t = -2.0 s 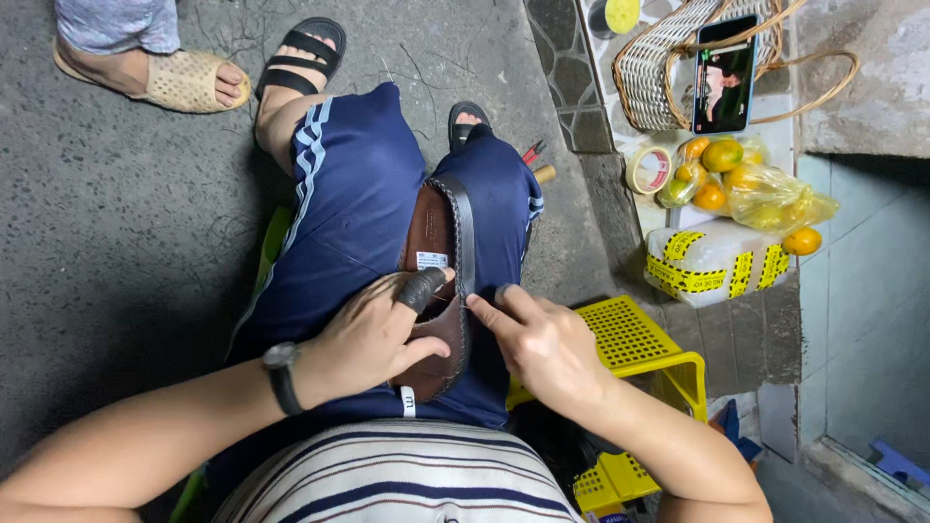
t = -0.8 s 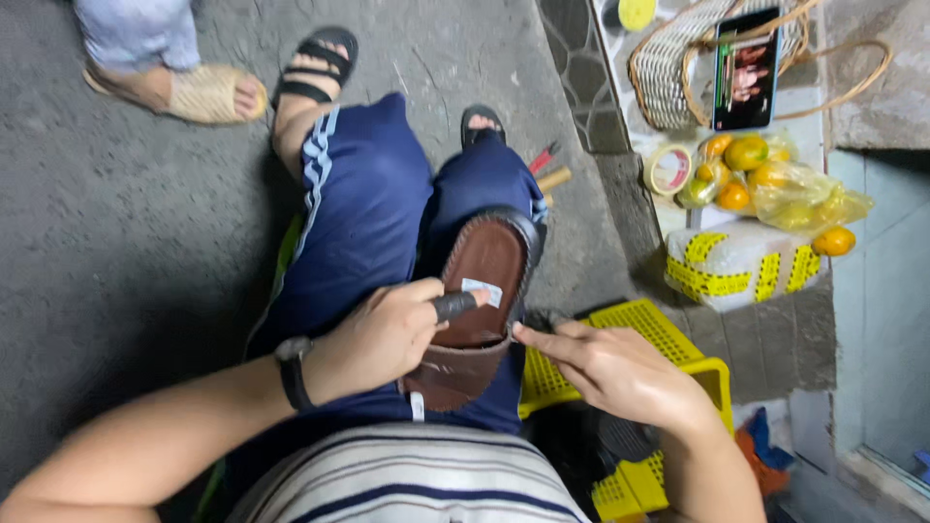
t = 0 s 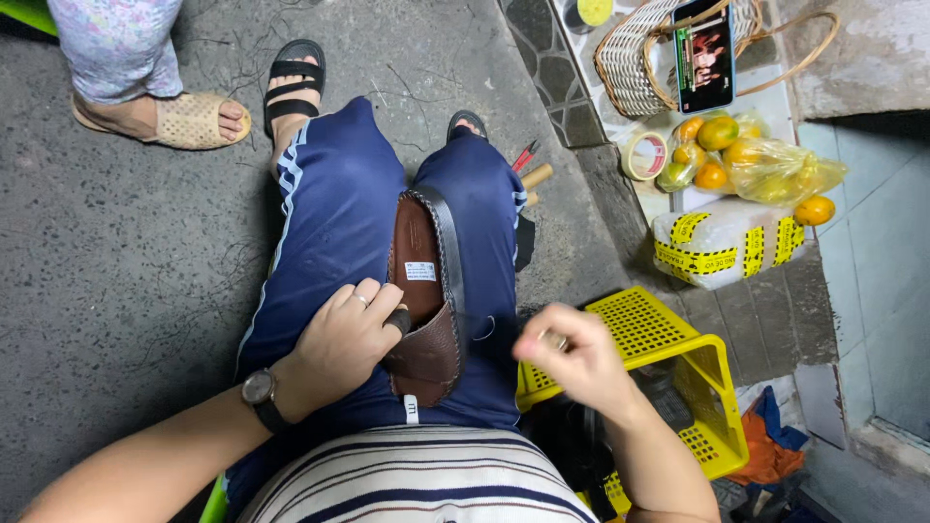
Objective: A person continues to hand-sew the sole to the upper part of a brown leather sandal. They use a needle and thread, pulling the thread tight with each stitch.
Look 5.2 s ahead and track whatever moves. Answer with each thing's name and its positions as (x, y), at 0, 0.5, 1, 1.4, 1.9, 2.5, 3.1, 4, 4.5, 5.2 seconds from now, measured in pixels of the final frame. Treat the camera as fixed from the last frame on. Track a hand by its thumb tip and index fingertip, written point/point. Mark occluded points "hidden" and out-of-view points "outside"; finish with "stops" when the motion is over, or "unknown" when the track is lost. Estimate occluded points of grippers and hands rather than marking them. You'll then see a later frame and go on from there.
brown leather sandal: (424, 298) (428, 296) (424, 297) (421, 289) (431, 291) (430, 290) (435, 287) (471, 279) (477, 283) (478, 303)
sewing awl needle: (549, 340) (480, 338) (489, 311) (480, 321) (471, 306) (463, 304) (483, 308) (538, 338) (535, 333) (547, 338)
thin dark sewing thread: (480, 323) (428, 308) (416, 309) hidden hidden hidden hidden hidden hidden hidden
left hand: (398, 331)/(386, 339) (371, 325)/(365, 341) (388, 308)/(380, 268) (370, 221)/(377, 252) (447, 362)/(441, 282) (421, 338)/(402, 326) (425, 315)/(442, 299) (503, 351)/(482, 332) (505, 352)/(489, 331) (477, 283)/(453, 229)
right hand: (505, 362)/(513, 351) (489, 346)/(477, 333) (492, 333)/(495, 278) (482, 304)/(446, 283) (499, 321)/(467, 299) (470, 326)/(487, 323) (547, 334)/(494, 298) (522, 350)/(524, 336) (541, 350)/(539, 343) (523, 334)/(522, 322)

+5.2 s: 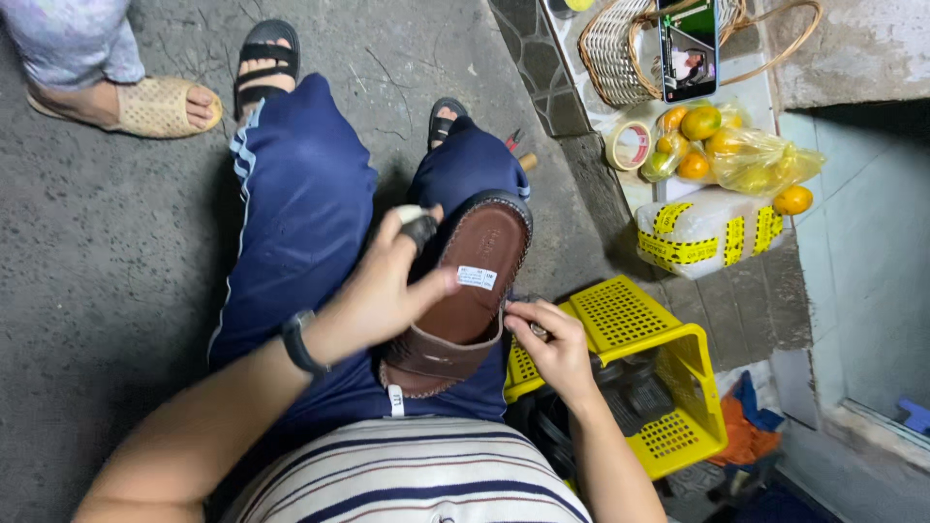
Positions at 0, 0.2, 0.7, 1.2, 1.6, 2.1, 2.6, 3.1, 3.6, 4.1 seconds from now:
brown leather sandal: (462, 295) (492, 311) (519, 314) (460, 307) (493, 305) (502, 299) (506, 300) (468, 305) (406, 284) (410, 288)
sewing awl needle: (532, 328) (529, 339) (543, 341) (538, 345) (553, 337) (551, 332) (554, 336) (576, 338) (490, 346) (490, 352)
thin dark sewing thread: hidden hidden hidden (499, 322) hidden hidden hidden hidden (420, 289) (372, 278)
left hand: (461, 275)/(436, 220) (489, 322)/(460, 284) (502, 326)/(501, 268) (447, 336)/(470, 282) (488, 333)/(485, 322) (490, 327)/(485, 334) (493, 322)/(487, 329) (459, 327)/(433, 331) (386, 309)/(355, 323) (281, 313)/(240, 229)
right hand: (508, 325)/(507, 313) (505, 341)/(508, 343) (524, 347)/(521, 343) (519, 350)/(512, 341) (535, 340)/(530, 335) (534, 335)/(531, 326) (532, 342)/(529, 333) (566, 337)/(585, 301) (448, 357)/(471, 328) (463, 363)/(471, 345)

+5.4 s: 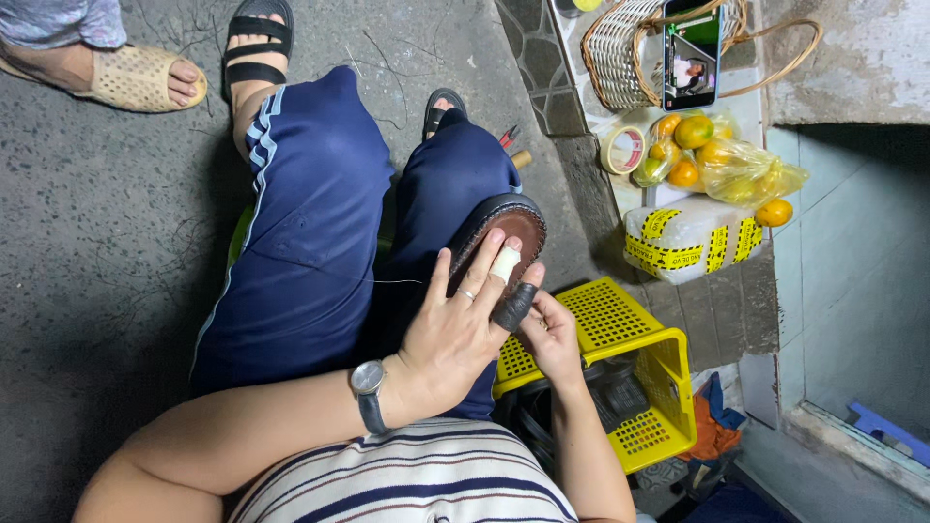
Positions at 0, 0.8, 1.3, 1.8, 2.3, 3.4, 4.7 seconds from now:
brown leather sandal: (491, 264) (488, 267) (430, 288) (408, 288) (408, 284) (415, 280) (418, 275)
sewing awl needle: (532, 314) (532, 309) (548, 350) (537, 308) (454, 352) hidden hidden
thin dark sewing thread: (395, 282) (395, 282) (395, 282) (478, 305) hidden hidden hidden
left hand: (502, 325)/(544, 274) (490, 357)/(518, 279) (449, 360)/(458, 282) (356, 337)/(316, 345) (415, 251)/(443, 286) (440, 341)/(435, 266) (400, 296)/(431, 282)
right hand: (517, 318)/(517, 317) (532, 309)/(521, 302) (522, 348)/(509, 341) (529, 324)/(527, 287) (457, 320)/(428, 294) (488, 319)/(454, 292) (543, 352)/(471, 323)

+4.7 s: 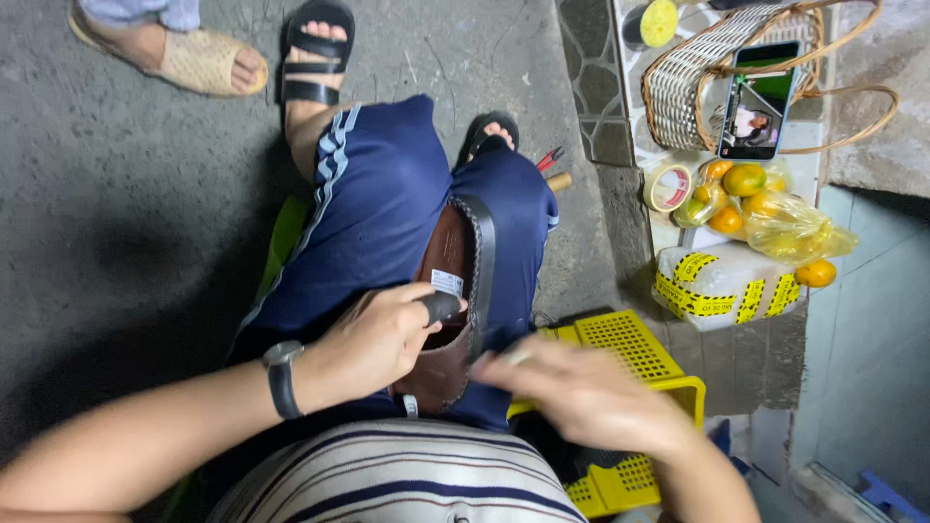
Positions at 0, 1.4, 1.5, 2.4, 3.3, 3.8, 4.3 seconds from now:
sewing awl needle: hidden (491, 350) (491, 322) (475, 333) (507, 343) (473, 317) (476, 335)
thin dark sewing thread: hidden (414, 275) (421, 285) hidden (449, 314) hidden hidden
left hand: (429, 327)/(462, 316) (384, 224)/(382, 237) (388, 261)/(386, 223) (449, 366)/(438, 356) (407, 321)/(454, 296) (473, 370)/(473, 288) (453, 349)/(451, 345)
right hand: (563, 405)/(495, 364) (497, 341)/(473, 306) (498, 357)/(485, 313) (486, 354)/(485, 346) (535, 370)/(510, 341) (492, 353)/(485, 336) (480, 360)/(480, 338)

